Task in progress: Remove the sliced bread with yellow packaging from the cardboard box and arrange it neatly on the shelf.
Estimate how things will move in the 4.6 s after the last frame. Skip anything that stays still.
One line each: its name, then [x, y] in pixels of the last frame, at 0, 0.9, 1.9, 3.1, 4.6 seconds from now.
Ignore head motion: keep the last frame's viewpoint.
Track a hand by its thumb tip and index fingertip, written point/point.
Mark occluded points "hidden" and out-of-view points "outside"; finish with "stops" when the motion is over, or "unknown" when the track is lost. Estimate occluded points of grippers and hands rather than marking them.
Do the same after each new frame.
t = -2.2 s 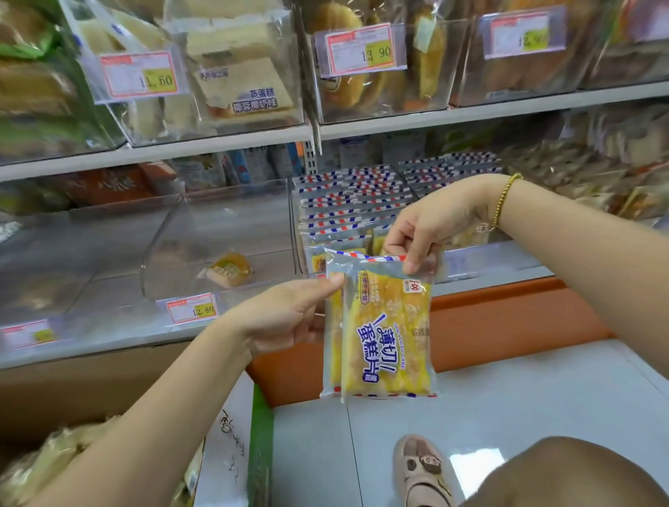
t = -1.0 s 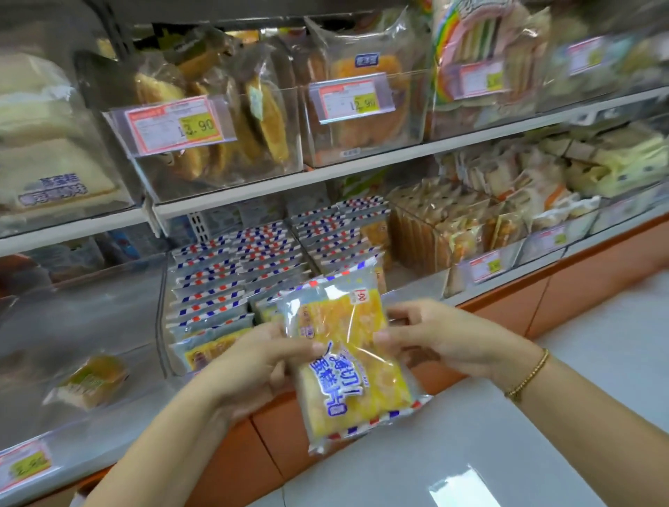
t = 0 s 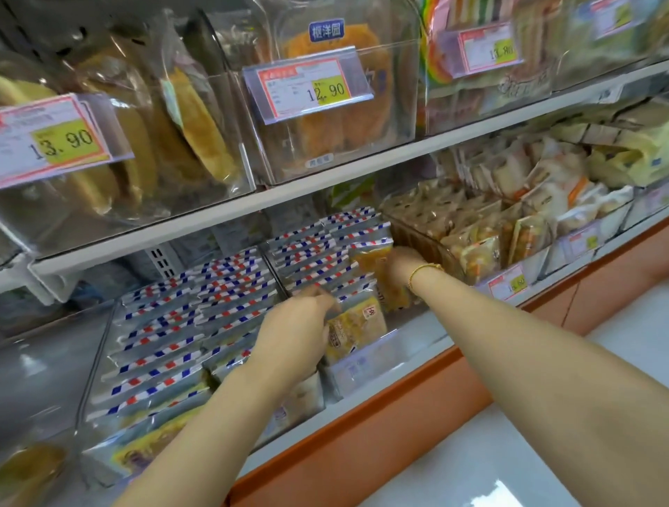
yellow sliced cake packs with striped edges: [380, 274] [320, 334] hidden hidden hidden
left hand: [324, 311]/[342, 301] outside outside unknown
right hand: [390, 264]/[389, 270] [147, 472]/[206, 460] outside unknown

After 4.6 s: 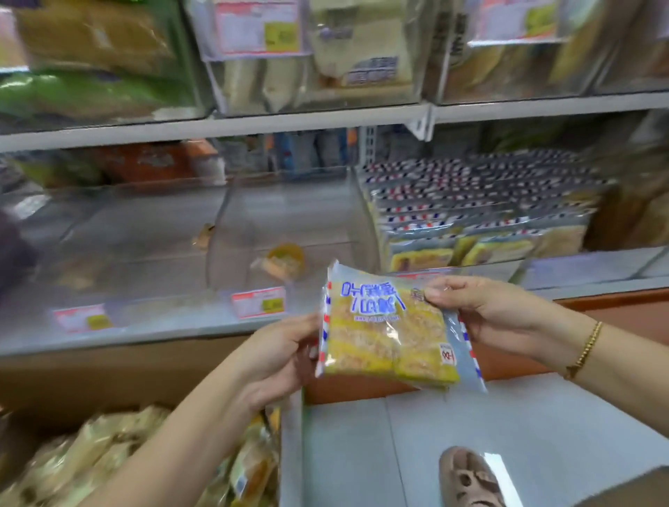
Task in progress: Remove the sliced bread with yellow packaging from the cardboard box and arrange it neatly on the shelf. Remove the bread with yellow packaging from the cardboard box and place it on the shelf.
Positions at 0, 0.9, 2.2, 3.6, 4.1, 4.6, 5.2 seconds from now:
yellow sliced cake packs with striped edges: [392, 329] [602, 213] [580, 216] hidden hidden hidden hidden
single yellow sliced cake pack: outside outside outside outside outside outside [51, 428]
left hand: [347, 324]/[356, 332] [591, 245]/[571, 220] [565, 254]/[554, 225] outside outside outside outside
right hand: [425, 303]/[412, 304] [621, 231]/[590, 225] [587, 245]/[589, 250] [131, 452]/[133, 449] [147, 433]/[143, 421] [166, 429]/[168, 420] [221, 391]/[221, 391]

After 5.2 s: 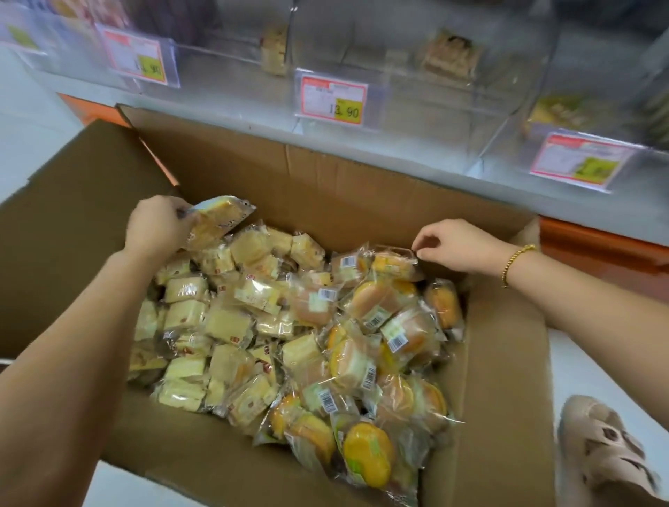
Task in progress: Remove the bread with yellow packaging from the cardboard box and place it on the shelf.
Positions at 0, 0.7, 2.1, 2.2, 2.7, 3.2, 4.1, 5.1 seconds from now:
single yellow sliced cake pack: [216, 220] [294, 237] hidden hidden outside hidden outside outside
left hand: [193, 213]/[190, 210] [272, 239]/[277, 251] unknown
right hand: [416, 251]/[412, 252] [375, 303]/[376, 267] unknown

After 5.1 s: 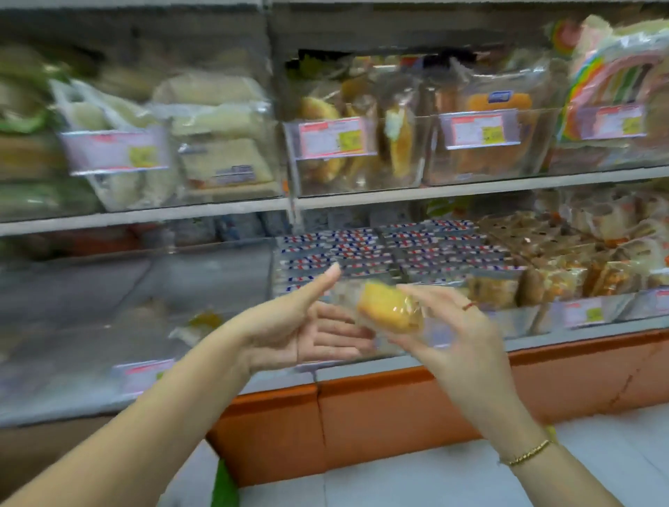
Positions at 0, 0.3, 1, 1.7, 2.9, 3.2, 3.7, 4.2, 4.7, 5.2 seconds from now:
round yellow cake in clear wrapper: [387, 307] [241, 342] [107, 343] [195, 273] [201, 284] stops
round yellow cake in clear wrapper: [201, 328] [201, 328] [201, 328] [201, 328] [205, 333] [190, 329] [193, 303] stops
left hand: [344, 271]/[367, 324] [217, 344]/[242, 338] [99, 343]/[100, 306] [132, 293]/[130, 306] [135, 293]/[136, 305] [132, 294]/[137, 304] [135, 292]/[140, 303] [134, 294]/[139, 304] [122, 303]/[129, 305] outside
right hand: [390, 335]/[394, 291] [280, 358]/[243, 327] [121, 342]/[107, 308] [188, 278]/[209, 271] [200, 342]/[217, 328] [187, 335]/[195, 313] [195, 310]/[205, 282] [189, 313]/[217, 284] [191, 295]/[207, 277] [30, 432]/[22, 433]

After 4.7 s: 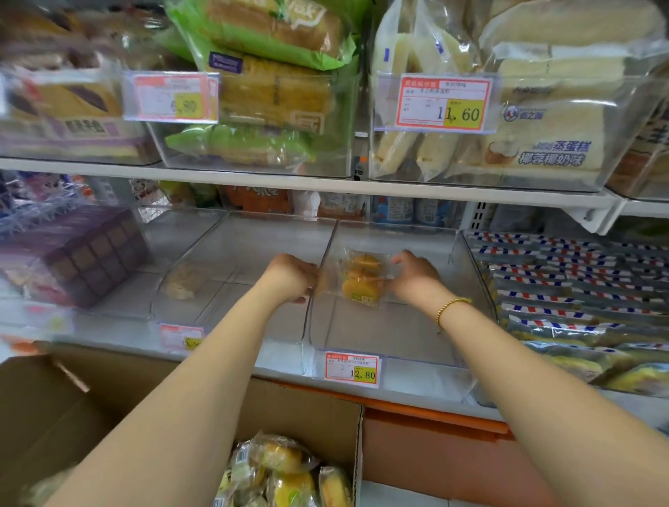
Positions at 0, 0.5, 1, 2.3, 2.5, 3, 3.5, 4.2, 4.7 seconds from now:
round yellow cake in clear wrapper: [279, 454] [279, 454] [276, 456] [298, 456] [309, 464] [398, 453] [510, 332] [495, 318] [478, 314]
round yellow cake in clear wrapper: hidden outside outside outside outside outside [353, 304] [364, 312] [362, 305]
left hand: [317, 276]/[320, 278] [162, 445]/[130, 461] outside outside outside outside [335, 326]/[335, 327] [346, 307]/[340, 305] [410, 335]/[394, 347]
right hand: [378, 281]/[391, 263] [256, 402]/[249, 400] [274, 433]/[281, 442] [283, 496]/[291, 480] outside/[305, 485] [415, 475]/[413, 483] [510, 345]/[515, 340] [493, 336]/[512, 310] [476, 331]/[497, 300]

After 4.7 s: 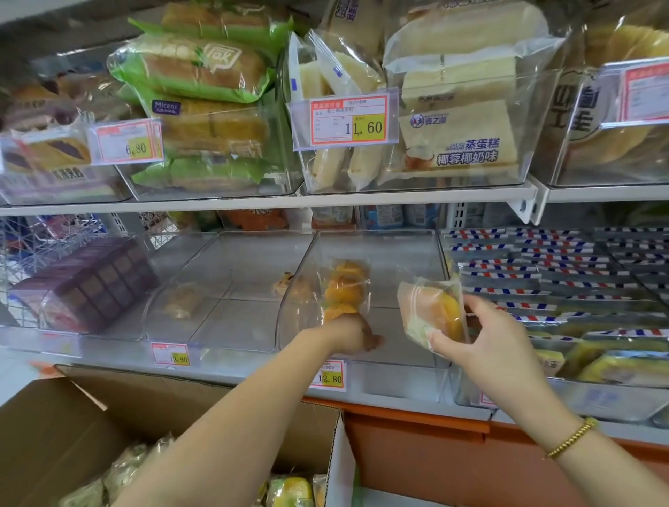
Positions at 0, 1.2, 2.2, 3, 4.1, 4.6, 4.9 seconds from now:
round yellow cake in clear wrapper: [433, 314] [345, 292] [344, 307] [335, 335] [337, 332] stops
left hand: [385, 338]/[371, 351] [331, 289]/[340, 292] [331, 304]/[328, 270] [322, 335]/[330, 315] [321, 326]/[328, 307] [319, 333]/[325, 299] [288, 317]/[277, 321]
right hand: [424, 330]/[442, 299] [371, 318]/[343, 290] [348, 303]/[355, 297] [359, 320]/[365, 323] [358, 302]/[361, 296] [363, 289]/[364, 282] [326, 311]/[326, 316]

